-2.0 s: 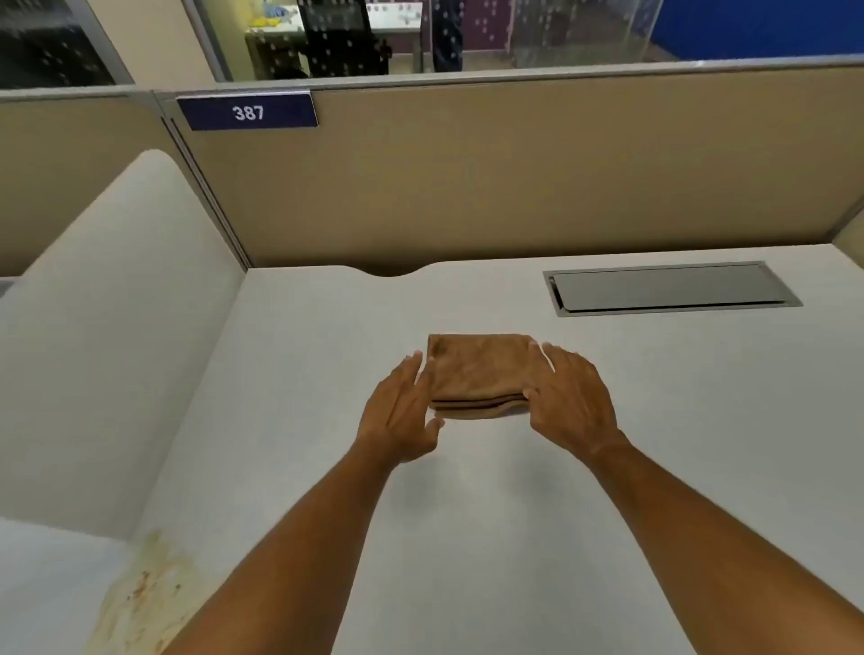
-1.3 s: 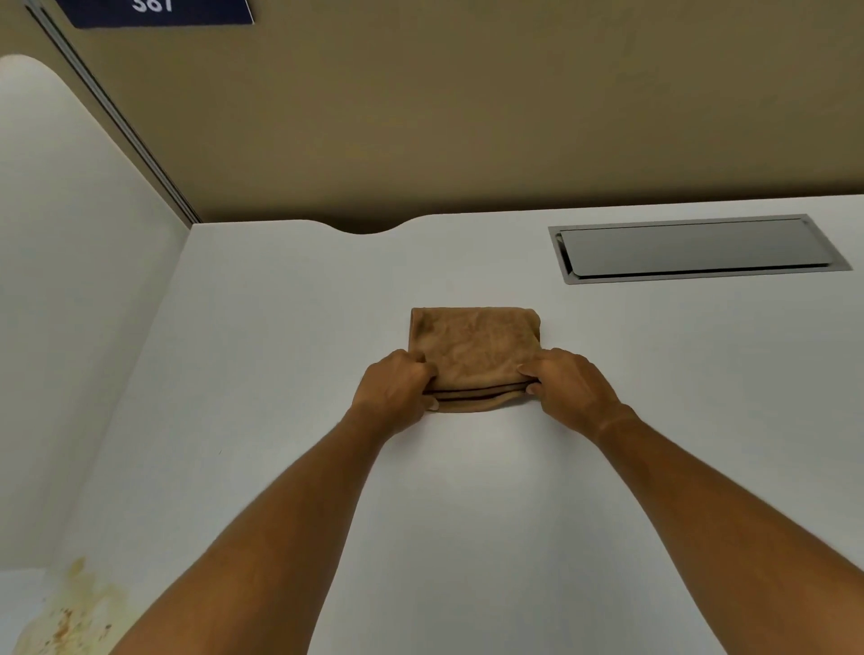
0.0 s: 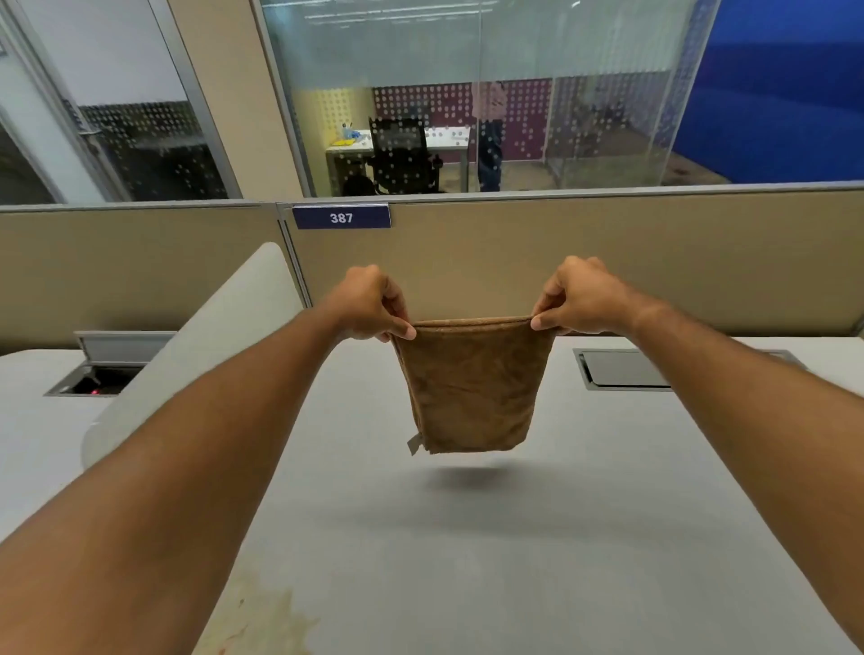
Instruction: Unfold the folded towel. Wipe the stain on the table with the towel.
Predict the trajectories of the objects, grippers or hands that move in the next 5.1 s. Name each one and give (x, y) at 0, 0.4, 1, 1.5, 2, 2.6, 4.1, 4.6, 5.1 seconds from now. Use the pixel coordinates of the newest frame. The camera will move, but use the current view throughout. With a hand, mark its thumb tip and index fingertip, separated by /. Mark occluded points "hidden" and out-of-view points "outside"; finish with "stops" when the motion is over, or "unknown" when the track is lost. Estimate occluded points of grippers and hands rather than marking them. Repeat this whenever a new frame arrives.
brown towel: (473, 384) (372, 436) (185, 529) (156, 544) outside outside outside outside outside
left hand: (412, 333)/(405, 326) (295, 352)/(289, 349) (123, 430)/(128, 427) (87, 491)/(97, 487) outside outside outside/(117, 633) stops
right hand: (532, 325)/(534, 322) (442, 343)/(442, 341) (281, 440)/(277, 444) (261, 502)/(258, 502) outside outside (268, 616)/(310, 571) outside/(317, 636) (251, 599)/(287, 551)

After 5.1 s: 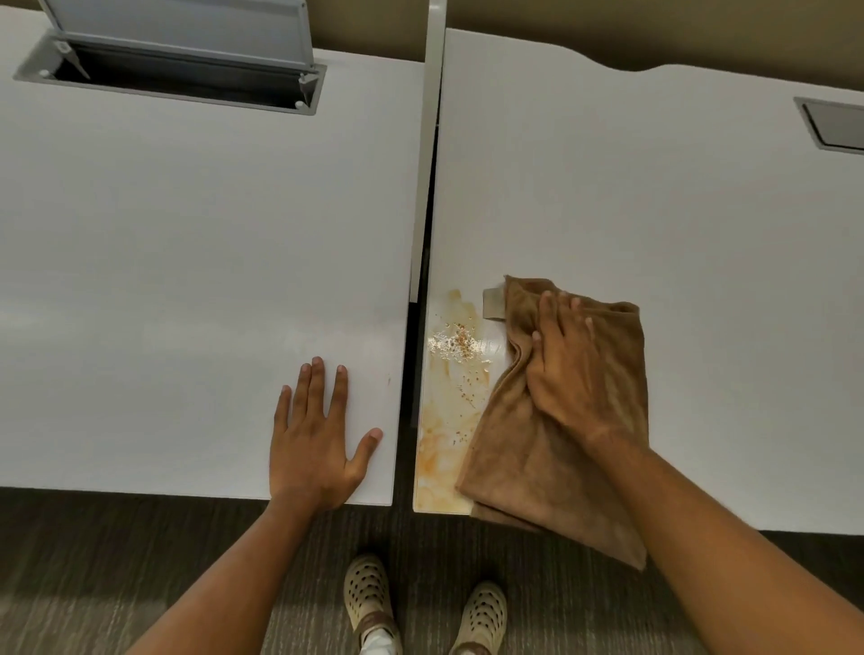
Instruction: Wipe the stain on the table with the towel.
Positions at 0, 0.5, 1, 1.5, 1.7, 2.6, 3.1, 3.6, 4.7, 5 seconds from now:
brown towel: (563, 417) (538, 398) (519, 380) (505, 382) (506, 401) (514, 406) (505, 439) (498, 445) (491, 428) (506, 414)
left hand: (374, 429)/(336, 368) (374, 427)/(334, 367) (374, 428)/(334, 367) (372, 427)/(332, 365) (372, 426)/(332, 364) (372, 426)/(332, 367) (360, 422)/(332, 366) (348, 421)/(329, 368) stops
right hand: (523, 336)/(547, 291) (477, 335)/(484, 285) (457, 335)/(445, 289) (412, 343)/(408, 333) (406, 411)/(404, 406) (437, 372)/(436, 319) (416, 400)/(405, 350) (387, 426)/(425, 429) (405, 472)/(396, 422) (425, 377)/(418, 327)

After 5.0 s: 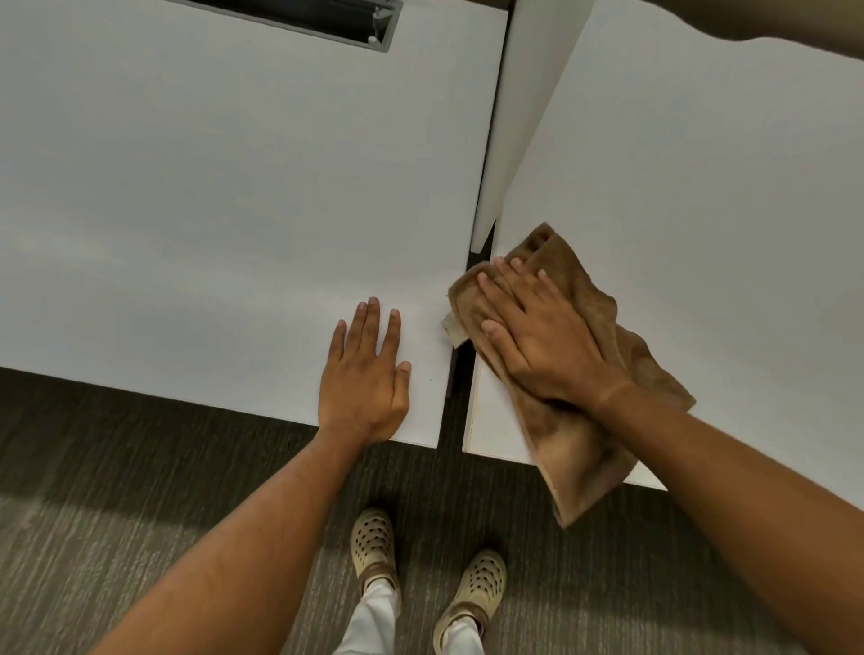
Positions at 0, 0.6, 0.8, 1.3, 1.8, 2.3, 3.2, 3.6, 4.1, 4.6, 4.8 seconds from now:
brown towel: (570, 370) (626, 362) (593, 368) (579, 399) (580, 369) (570, 357) (567, 393) (556, 388) (575, 389) (591, 379) (653, 397)
left hand: (406, 361)/(389, 307) (405, 361)/(390, 308) (406, 362)/(390, 308) (405, 362)/(389, 308) (405, 361)/(389, 308) (411, 363)/(390, 311) (405, 380)/(389, 325) stops
right hand: (491, 323)/(487, 275) (552, 308)/(566, 267) (492, 370)/(493, 319) (492, 447)/(471, 400) (558, 388)/(558, 334) (529, 393)/(531, 340) (526, 477)/(536, 409) (469, 451)/(485, 391) (528, 460)/(538, 405) (590, 475)/(595, 423) (663, 492)/(670, 437)

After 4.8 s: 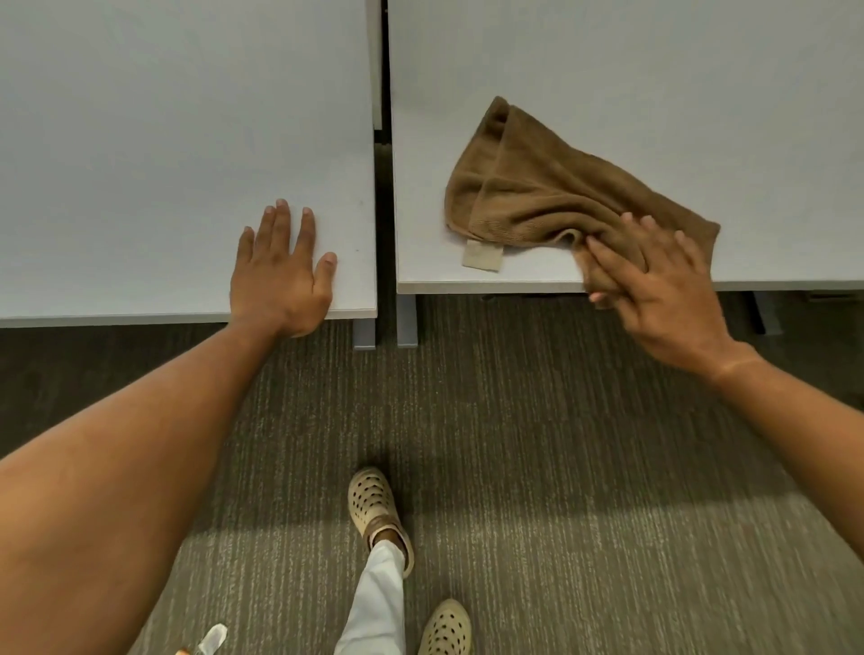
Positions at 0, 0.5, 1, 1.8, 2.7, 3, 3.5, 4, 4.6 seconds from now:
brown towel: (567, 197) (500, 197) (445, 206) (437, 188) (438, 196) (440, 167) (434, 163) (444, 172) (461, 161)
left hand: (327, 253)/(302, 207) (329, 253)/(300, 204) (327, 251)/(298, 205) (325, 251)/(297, 206) (325, 250)/(296, 203) (325, 250)/(296, 204) (330, 250)/(300, 202) (382, 279)/(358, 231) (406, 271)/(404, 274)
right hand: (598, 286)/(594, 234) (461, 289)/(466, 232) (399, 312)/(385, 271) (366, 259)/(395, 275) (369, 240)/(389, 257) (367, 181)/(378, 190) (372, 246)/(361, 198) (460, 293)/(448, 209) (500, 238)/(494, 232)

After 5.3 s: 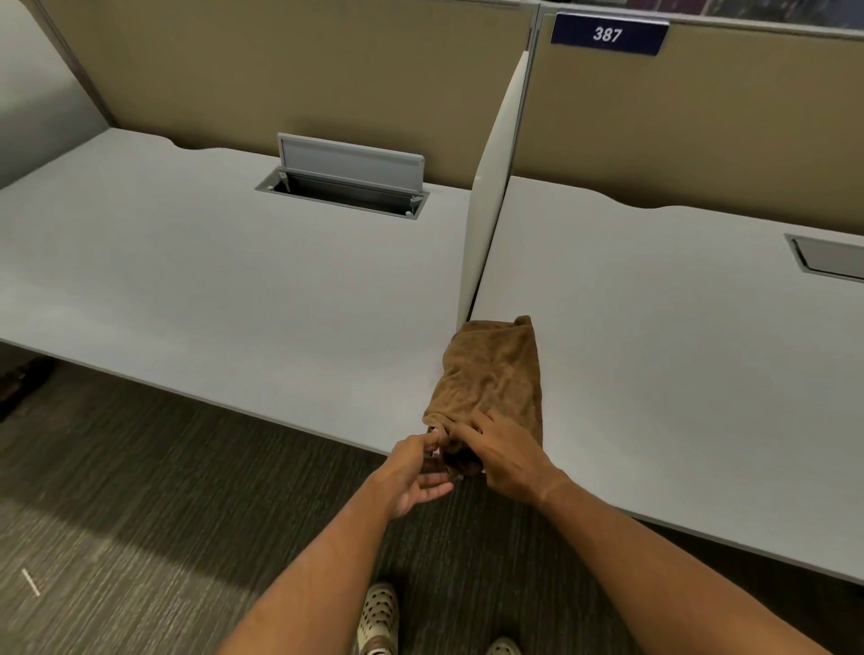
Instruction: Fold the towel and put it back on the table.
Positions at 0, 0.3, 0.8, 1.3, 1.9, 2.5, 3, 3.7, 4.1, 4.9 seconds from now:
brown towel: (491, 386) (489, 389) (490, 385) (496, 382) (520, 384) (590, 345) (682, 311) (780, 221) (843, 216) outside
left hand: (441, 435)/(446, 448) (432, 432)/(448, 447) (445, 453)/(449, 441) (454, 437)/(454, 407) (486, 401)/(491, 398) (585, 277)/(587, 270) (657, 213)/(649, 209) (755, 128)/(745, 123) (809, 132)/(802, 127) (832, 163)/(829, 161)
right hand: (469, 458)/(450, 423) (467, 440)/(464, 426) (472, 436)/(465, 423) (489, 423)/(466, 413) (534, 404)/(506, 398) (675, 371)/(663, 357) (824, 272)/(811, 262) outside outside outside

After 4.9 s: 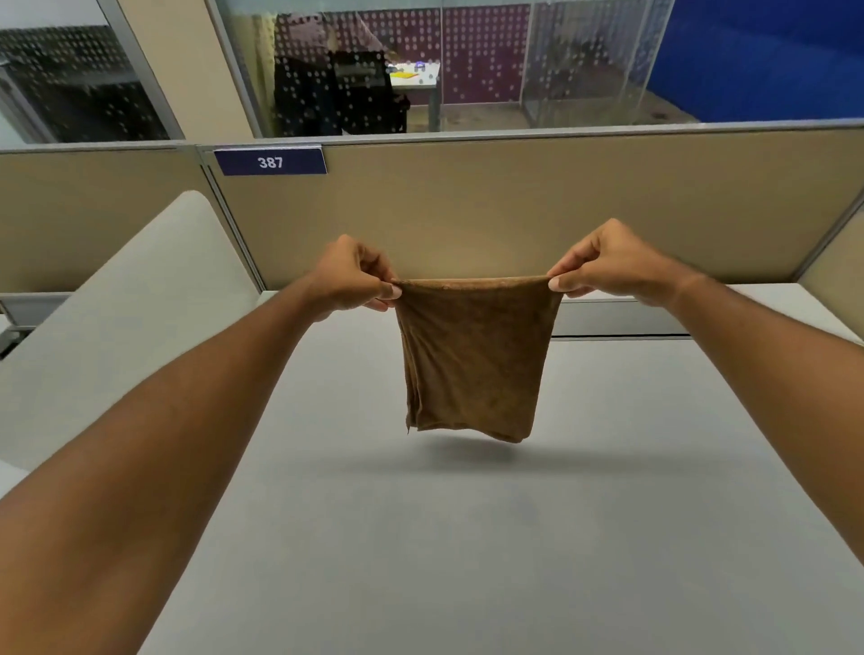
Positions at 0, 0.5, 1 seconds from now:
brown towel: (475, 357) (455, 375) (459, 395)
left hand: (393, 294)/(390, 293) (398, 335)/(399, 334) (408, 404)/(409, 376)
right hand: (551, 287)/(547, 283) (512, 329)/(508, 329) (506, 396)/(512, 387)

